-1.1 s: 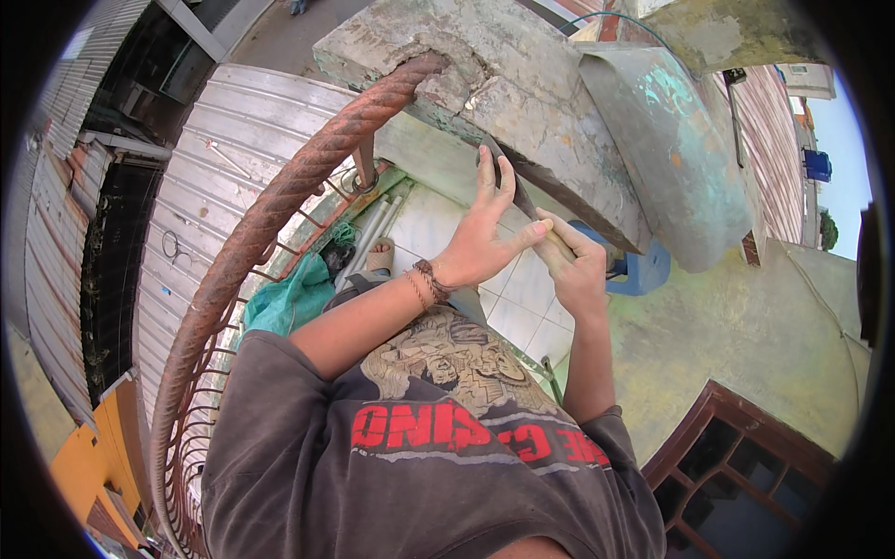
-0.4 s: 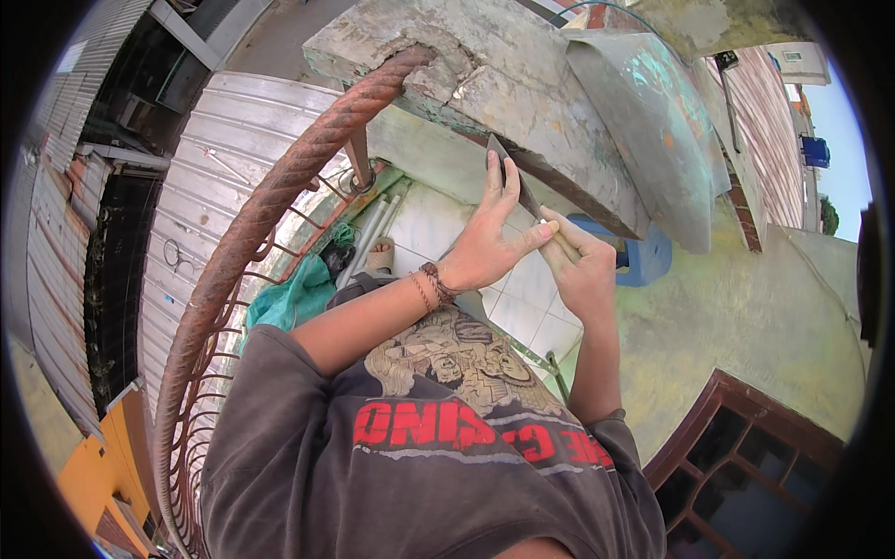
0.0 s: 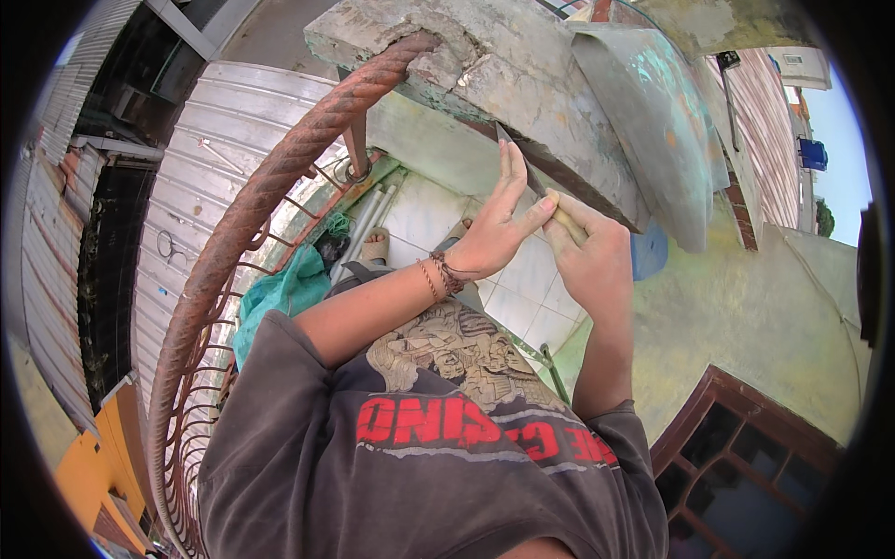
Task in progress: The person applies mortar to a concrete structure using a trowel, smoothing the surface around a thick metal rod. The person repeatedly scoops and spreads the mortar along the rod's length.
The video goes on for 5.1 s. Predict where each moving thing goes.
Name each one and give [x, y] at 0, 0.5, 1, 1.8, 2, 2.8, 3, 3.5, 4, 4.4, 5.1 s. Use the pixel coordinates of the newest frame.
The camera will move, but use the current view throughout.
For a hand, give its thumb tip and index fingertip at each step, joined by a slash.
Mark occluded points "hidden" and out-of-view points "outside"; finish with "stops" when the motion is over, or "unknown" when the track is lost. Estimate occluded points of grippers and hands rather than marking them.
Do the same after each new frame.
small pointed trowel with wooden handle: [537, 184] [539, 175] [530, 172] [547, 187] [547, 192] [518, 189] [521, 192] [537, 200] [538, 191] [523, 185] [510, 166]
left hand: [549, 203]/[509, 145] [553, 187]/[508, 141] [547, 172]/[505, 148] [578, 221]/[517, 151] [577, 240]/[521, 153] [554, 228]/[490, 147] [556, 230]/[494, 152] [563, 239]/[510, 158] [558, 201]/[507, 151] [512, 153]/[533, 167] [517, 155]/[523, 174]
right hand: [557, 225]/[553, 195] [559, 210]/[556, 179] [547, 208]/[544, 191] [559, 223]/[558, 194] [553, 223]/[552, 192] [532, 227]/[533, 193] [528, 227]/[529, 190] [545, 236]/[544, 197] [541, 222]/[543, 195] [529, 199]/[525, 181] [516, 177]/[515, 170]

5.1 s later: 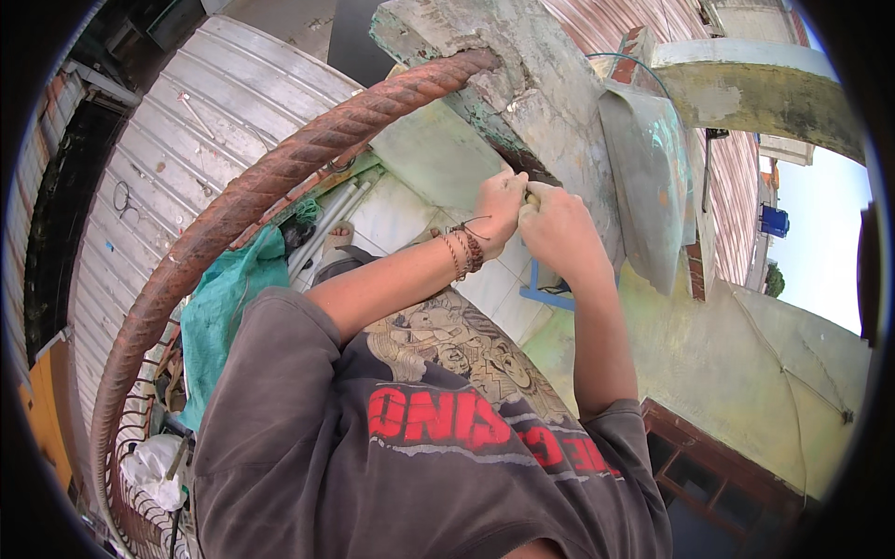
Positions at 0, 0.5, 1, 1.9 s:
left hand: [533, 188]/[534, 206] [519, 180]/[516, 203] [511, 176]/[513, 191] [515, 160]/[510, 183]
right hand: [536, 209]/[532, 202] [536, 232]/[533, 225] [523, 212]/[520, 205] [525, 197]/[521, 199]

